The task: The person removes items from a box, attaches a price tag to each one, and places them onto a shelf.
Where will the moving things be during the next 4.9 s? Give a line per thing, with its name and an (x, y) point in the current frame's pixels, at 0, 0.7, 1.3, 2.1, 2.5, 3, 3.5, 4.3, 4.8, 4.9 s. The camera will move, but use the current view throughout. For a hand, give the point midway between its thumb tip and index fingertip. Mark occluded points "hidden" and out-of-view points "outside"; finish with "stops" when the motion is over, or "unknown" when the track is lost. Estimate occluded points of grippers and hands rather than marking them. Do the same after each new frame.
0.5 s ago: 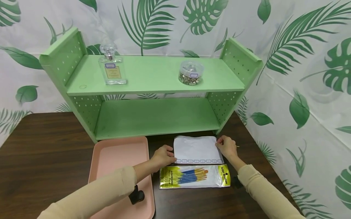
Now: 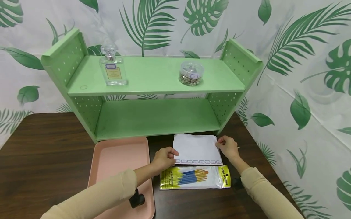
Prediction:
small blue-bordered price sticker: (178, 161) (177, 159) (178, 161) (174, 157) (180, 164) (186, 168) (183, 172) stops
left hand: (178, 158) (179, 159) (179, 161) (174, 157) (180, 165) (184, 173) (182, 175) (181, 175) (181, 171) (181, 171)
right hand: (219, 143) (222, 141) (221, 143) (219, 141) (210, 147) (190, 170) (187, 175) stops

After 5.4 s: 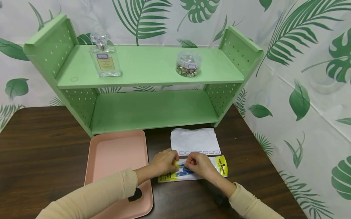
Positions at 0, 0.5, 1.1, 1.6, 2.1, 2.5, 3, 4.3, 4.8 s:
yellow and clear pack of paintbrushes: (192, 169) (193, 169) (193, 169) (193, 169) (192, 168) (190, 165) (184, 150) (158, 115) (158, 115)
left hand: (179, 165) (179, 166) (179, 168) (179, 167) (179, 168) (178, 165) (173, 149) (147, 115) (148, 114)
right hand: (189, 165) (207, 141) (233, 110) (235, 99) stops

